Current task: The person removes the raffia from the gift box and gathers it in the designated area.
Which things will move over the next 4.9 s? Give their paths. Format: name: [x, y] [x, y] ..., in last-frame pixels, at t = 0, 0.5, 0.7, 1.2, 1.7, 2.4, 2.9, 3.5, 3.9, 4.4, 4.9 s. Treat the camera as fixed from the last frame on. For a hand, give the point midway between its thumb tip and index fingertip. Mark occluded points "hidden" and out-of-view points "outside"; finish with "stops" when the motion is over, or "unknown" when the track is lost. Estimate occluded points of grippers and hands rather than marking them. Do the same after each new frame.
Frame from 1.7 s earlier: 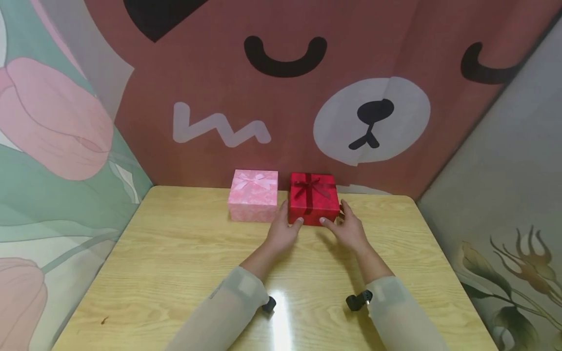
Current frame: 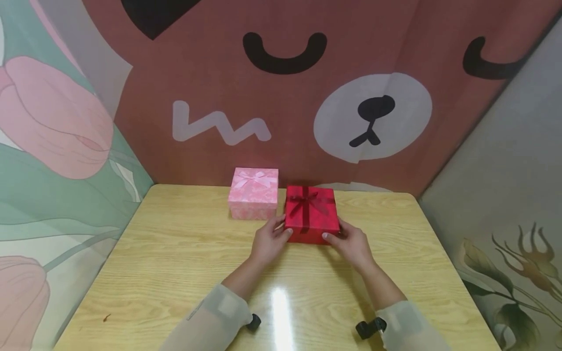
red gift box lid with ribbon bow: [311, 209] [307, 217] [305, 221] [302, 231] [294, 239] [281, 247] [280, 247] [280, 247] [280, 246] [280, 245] [280, 241]
red gift box base: [310, 238] [305, 247] [303, 252] [300, 262] [292, 273] [279, 280] stops
left hand: [292, 224] [287, 234] [285, 240] [281, 251] [271, 262] [257, 270] [256, 271] [257, 269] [256, 268] [256, 269] [255, 264]
right hand: [331, 224] [327, 235] [327, 240] [325, 251] [316, 261] [303, 268] [303, 268] [303, 266] [304, 266] [303, 264] [303, 261]

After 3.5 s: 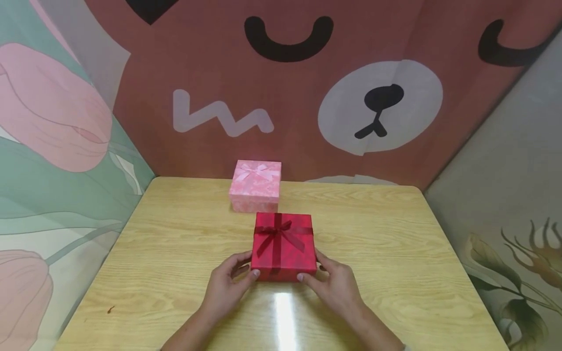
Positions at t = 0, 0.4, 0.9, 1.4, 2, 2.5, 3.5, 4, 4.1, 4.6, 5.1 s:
red gift box lid with ribbon bow: [284, 242] [283, 241] [283, 240] [283, 236] [278, 231] [264, 225] [217, 220] [208, 218] [206, 217] [192, 219] [183, 219]
left hand: [259, 264] [259, 263] [259, 264] [258, 259] [251, 254] [235, 249] [189, 241] [181, 241] [179, 242] [178, 244] [167, 241]
right hand: [307, 261] [307, 261] [307, 260] [307, 257] [305, 251] [291, 242] [252, 237] [237, 237] [232, 239] [219, 237] [210, 233]

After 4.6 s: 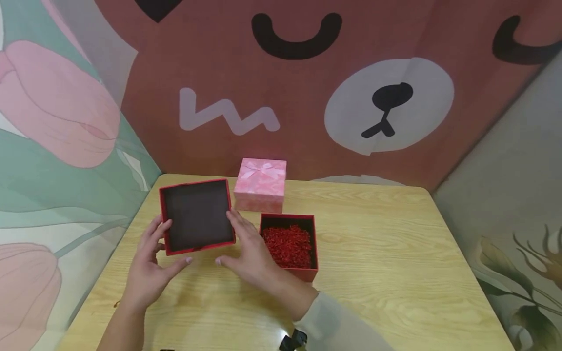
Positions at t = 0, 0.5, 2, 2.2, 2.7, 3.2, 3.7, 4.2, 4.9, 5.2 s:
left hand: [182, 242] [172, 238] [178, 219] [177, 215] [175, 215] [174, 214] [173, 214] [178, 211] [210, 219] [232, 231]
right hand: [224, 235] [215, 231] [214, 222] [215, 219] [215, 219] [218, 223] [216, 221] [222, 219] [251, 217] [256, 219]

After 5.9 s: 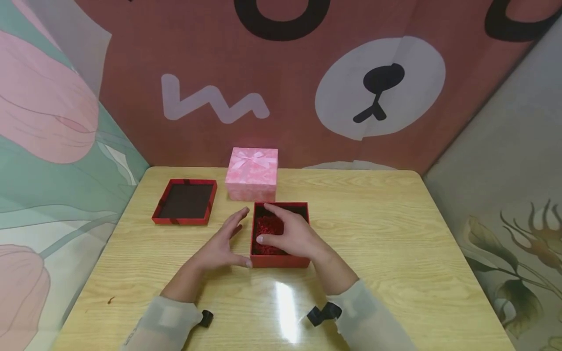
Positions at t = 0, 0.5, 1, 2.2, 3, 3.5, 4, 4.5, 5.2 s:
bunch of red raffia: [269, 229] [269, 229] [269, 229] [259, 235] [260, 232] [260, 230] [269, 225] [280, 223] [299, 212]
right hand: [263, 220] [269, 227] [269, 228] [261, 240] [263, 252] [264, 250] [265, 240] [271, 229] [291, 219]

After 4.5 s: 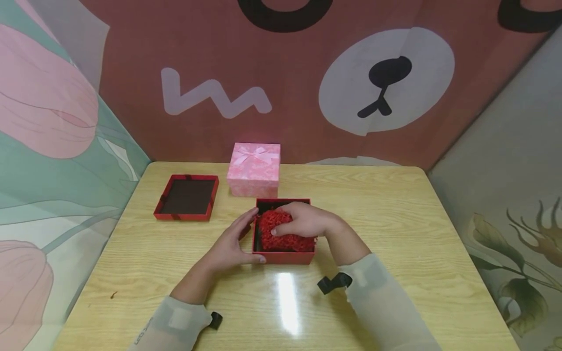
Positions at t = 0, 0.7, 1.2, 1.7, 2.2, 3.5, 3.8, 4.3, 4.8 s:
bunch of red raffia: [284, 232] [303, 223] [327, 219] [350, 220] [362, 222] [379, 223] stops
right hand: [274, 227] [293, 216] [319, 211] [342, 211] [357, 210] [382, 216] [380, 217] [383, 211] [385, 208]

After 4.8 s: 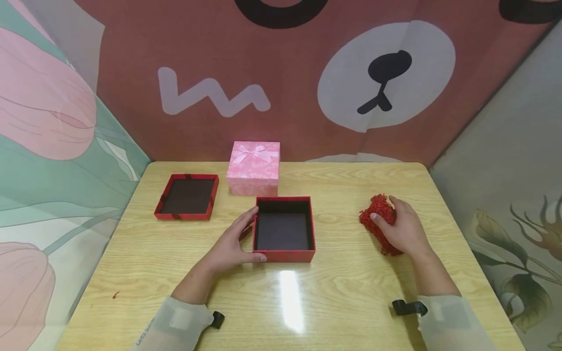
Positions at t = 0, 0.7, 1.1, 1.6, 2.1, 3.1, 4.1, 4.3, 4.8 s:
red gift box base: [284, 229] [284, 229] [284, 229] [284, 229] [287, 228] [302, 220] [313, 203] [314, 201] [318, 190]
left hand: [263, 233] [265, 232] [265, 234] [265, 233] [267, 232] [282, 221] [295, 206] [296, 204] [302, 192]
right hand: [386, 205] [364, 205] [345, 212] [321, 219] [309, 232] [325, 224] [335, 209] [337, 206] [341, 196]

